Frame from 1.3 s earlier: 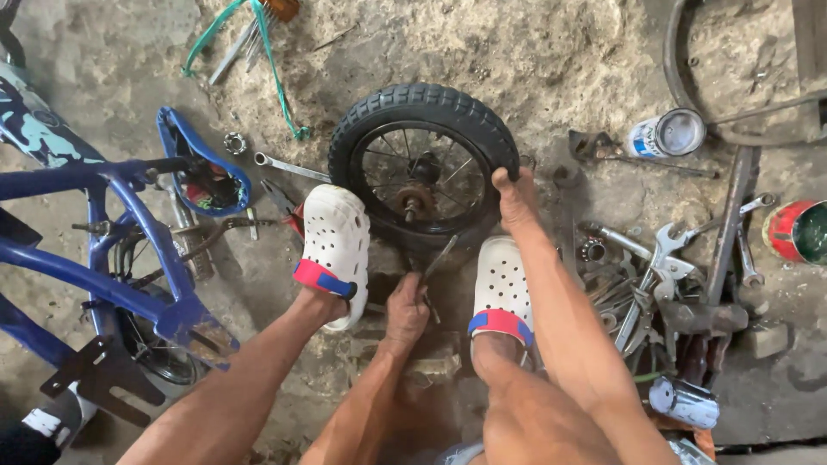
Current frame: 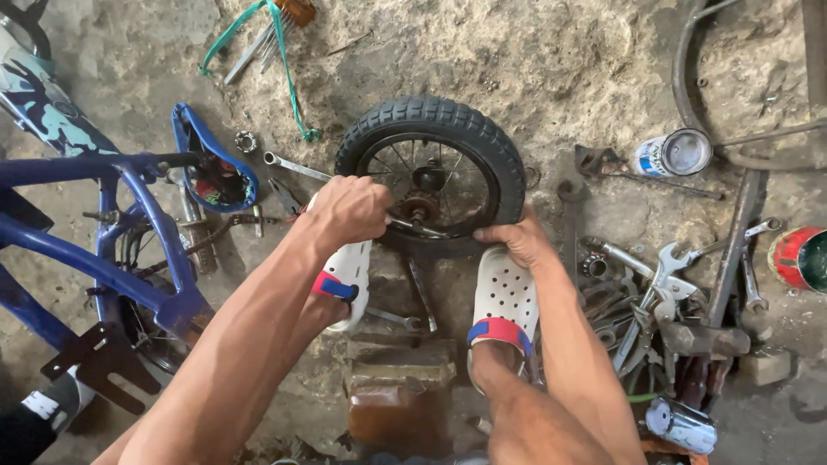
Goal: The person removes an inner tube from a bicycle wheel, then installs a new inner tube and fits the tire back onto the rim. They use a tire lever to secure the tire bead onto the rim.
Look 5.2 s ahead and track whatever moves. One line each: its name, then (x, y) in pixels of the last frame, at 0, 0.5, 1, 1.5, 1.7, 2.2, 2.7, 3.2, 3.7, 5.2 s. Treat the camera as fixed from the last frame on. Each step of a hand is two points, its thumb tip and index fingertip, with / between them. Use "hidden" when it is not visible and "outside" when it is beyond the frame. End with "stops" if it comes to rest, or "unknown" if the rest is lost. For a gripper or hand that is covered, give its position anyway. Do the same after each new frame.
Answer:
small bicycle wheel with black tire and sprocket: (430, 178) (428, 179) (432, 179) (432, 182) (433, 182) (434, 181) (424, 159) (424, 167) (422, 172) outside
metal tire lever: (408, 226) (416, 227) (419, 233) (433, 265) (440, 266) (448, 273) (448, 266) (446, 274) (379, 235) hidden
left hand: (379, 215)/(371, 212) (388, 214)/(383, 207) (407, 256)/(405, 257) (418, 281)/(416, 286) (427, 286)/(433, 301) (440, 299)/(443, 306) (435, 299)/(437, 296) (409, 298)/(410, 282) (339, 243)/(349, 235) outside
right hand: (480, 237)/(476, 210) (480, 236)/(478, 206) (483, 233)/(479, 207) (485, 234)/(481, 202) (485, 232)/(482, 197) (486, 231)/(482, 202) (489, 202)/(484, 172) (473, 171)/(509, 140) (466, 224)/(476, 198) outside

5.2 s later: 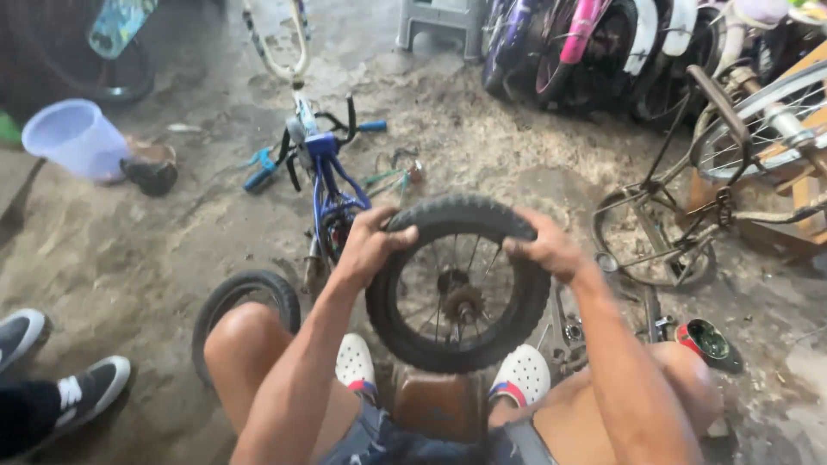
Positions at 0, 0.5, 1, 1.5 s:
small bicycle wheel with black tire and sprocket: (457, 284) (440, 306) (434, 315) (431, 317)
left hand: (416, 232)/(409, 213) (408, 273)/(391, 264) (434, 283)/(407, 244) (432, 272)/(404, 263)
right hand: (502, 242)/(499, 212) (473, 267)/(483, 251) (455, 272)/(468, 255) (453, 272)/(467, 273)

